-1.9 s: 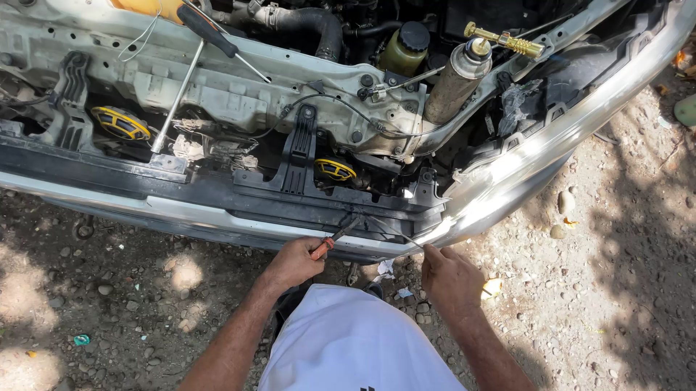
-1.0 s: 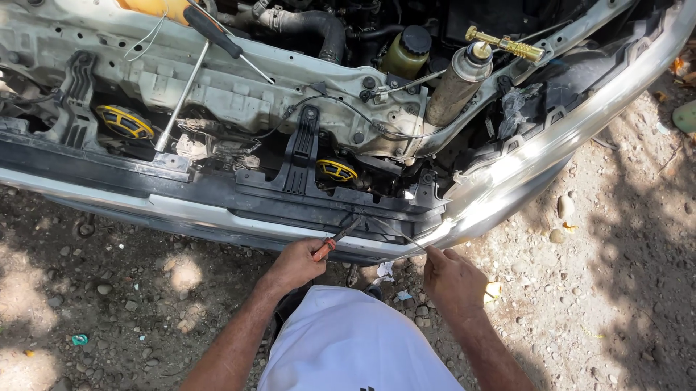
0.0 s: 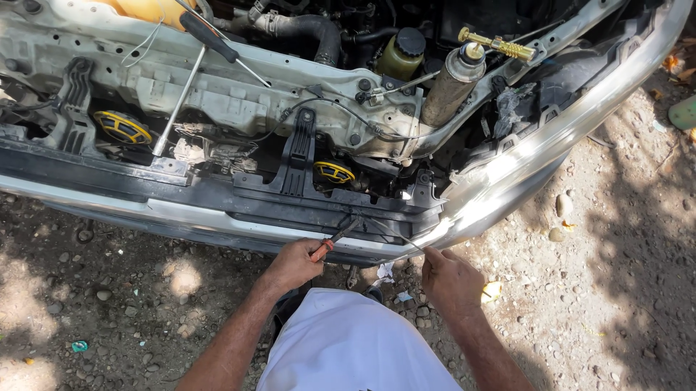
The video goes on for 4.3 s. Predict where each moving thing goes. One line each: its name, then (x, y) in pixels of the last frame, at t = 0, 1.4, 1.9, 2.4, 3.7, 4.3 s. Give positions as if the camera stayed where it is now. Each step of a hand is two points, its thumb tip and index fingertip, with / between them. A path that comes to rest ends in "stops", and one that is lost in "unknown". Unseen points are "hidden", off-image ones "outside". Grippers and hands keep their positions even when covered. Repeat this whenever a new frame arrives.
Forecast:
orange-handled pliers: (329, 244) (330, 244) (329, 246) (330, 248) (338, 256) (337, 254)
left hand: (319, 267)/(318, 264) (320, 268)/(319, 264) (320, 269)/(319, 265) (323, 271)/(322, 268) (334, 275)/(333, 262) (332, 274)/(331, 264)

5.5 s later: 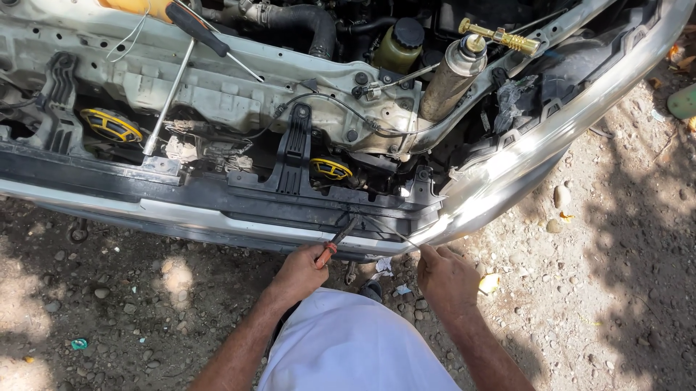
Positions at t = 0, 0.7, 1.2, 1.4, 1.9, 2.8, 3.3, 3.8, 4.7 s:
orange-handled pliers: (332, 248) (334, 251) (330, 249) (328, 248) (327, 247) (332, 248) (302, 241) (310, 135) (310, 147)
thin metal rod tool with bent tip: (400, 236) (403, 237) (401, 240) (398, 238) (399, 238) (398, 235) (430, 263) (422, 265) (433, 254)
left hand: (324, 269)/(324, 264) (329, 271)/(328, 262) (323, 272)/(324, 268) (321, 269)/(322, 267) (320, 269)/(322, 266) (322, 270)/(324, 257) (307, 262)/(304, 257) (318, 162)/(317, 155) (305, 166)/(310, 149)
right hand: (422, 255)/(422, 250) (424, 258)/(425, 252) (421, 259)/(422, 254) (420, 258)/(419, 250) (419, 261)/(421, 252) (417, 255)/(418, 247) (452, 291)/(451, 283) (444, 298)/(444, 289) (455, 291)/(453, 282)

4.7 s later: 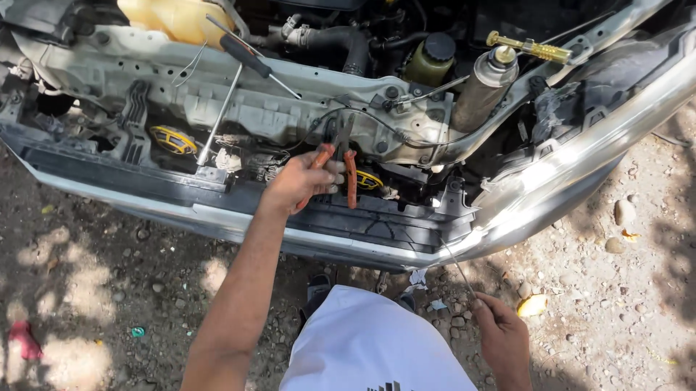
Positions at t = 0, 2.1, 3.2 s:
orange-handled pliers: (336, 159) (225, 147) (340, 293)
thin metal rod tool with bent tip: (458, 267) (424, 269) (456, 352)
left hand: (331, 176)/(336, 161) (234, 158)/(233, 156) (348, 303)/(349, 293)
right hand: (479, 307)/(478, 298) (432, 311)/(432, 305) (465, 383)/(460, 374)

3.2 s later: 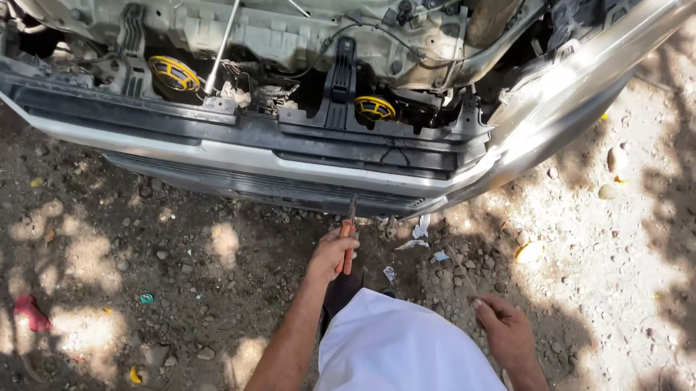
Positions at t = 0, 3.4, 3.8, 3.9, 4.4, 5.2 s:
orange-handled pliers: (347, 232) hidden hidden hidden outside outside
thin metal rod tool with bent tip: (468, 277) hidden hidden hidden (680, 73) outside
left hand: (355, 242)/(355, 233) (360, 20)/(358, 31) (345, 229)/(352, 231) (329, 229)/(339, 232) (307, 209)/(327, 220) (322, 202)/(338, 208)

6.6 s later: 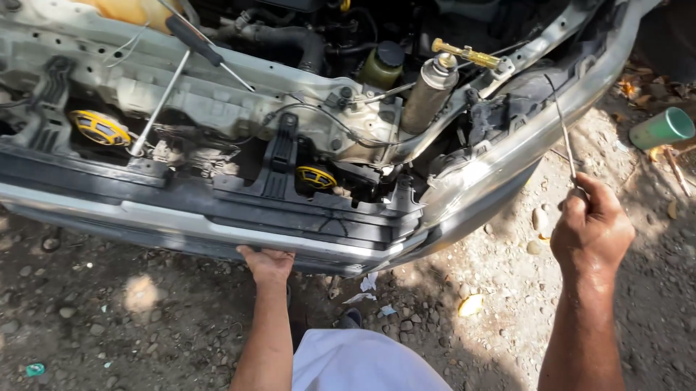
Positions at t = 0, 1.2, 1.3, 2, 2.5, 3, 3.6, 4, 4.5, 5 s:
thin metal rod tool with bent tip: (564, 130) (545, 136) (543, 137) (542, 128) (550, 132) (556, 120) (556, 121) (558, 122) (549, 123) (545, 123)
left hand: (237, 248)/(273, 229) (234, 251)/(267, 228) (232, 249)/(263, 230) (231, 247)/(260, 227) (230, 243)/(259, 222) (234, 243)/(263, 224) (233, 244)/(260, 228) stops
right hand: (583, 197)/(578, 181) (567, 197)/(563, 177) (564, 193)/(562, 174) (558, 180)/(561, 160) (575, 179)/(571, 164) (584, 171)/(577, 166) (587, 175)/(580, 168) (586, 175)/(578, 167) (579, 175)/(575, 166) (575, 184)/(571, 169)

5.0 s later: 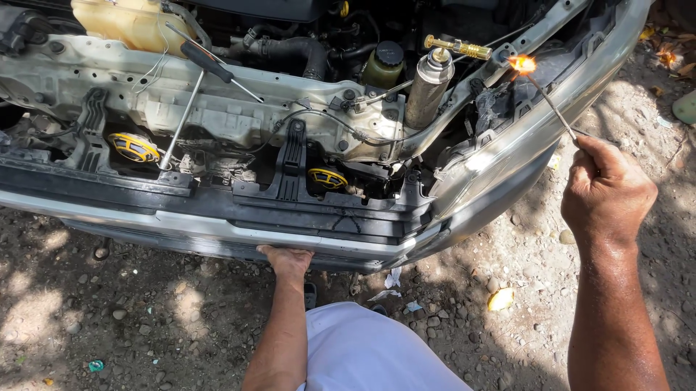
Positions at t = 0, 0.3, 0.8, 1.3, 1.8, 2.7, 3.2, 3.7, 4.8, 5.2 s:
thin metal rod tool with bent tip: (552, 106) (552, 104) (553, 108) (550, 106) (550, 108) (550, 108) (550, 109) (555, 103) (354, 265) (349, 252)
left hand: (256, 248)/(283, 233) (257, 248)/(281, 234) (255, 249)/(280, 233) (256, 248)/(281, 233) (255, 249)/(281, 231) (255, 248)/(281, 232) (257, 247)/(282, 233) (257, 248)/(282, 234) (274, 263)/(302, 243) (275, 264)/(306, 247)
right hand: (589, 165)/(583, 151) (590, 166)/(583, 153) (589, 167)/(584, 155) (588, 166)/(581, 152) (586, 162)/(580, 153) (583, 156)/(577, 149) (585, 156)/(579, 148) (592, 156)/(586, 149) (387, 295)/(382, 284) (377, 275)/(374, 265)

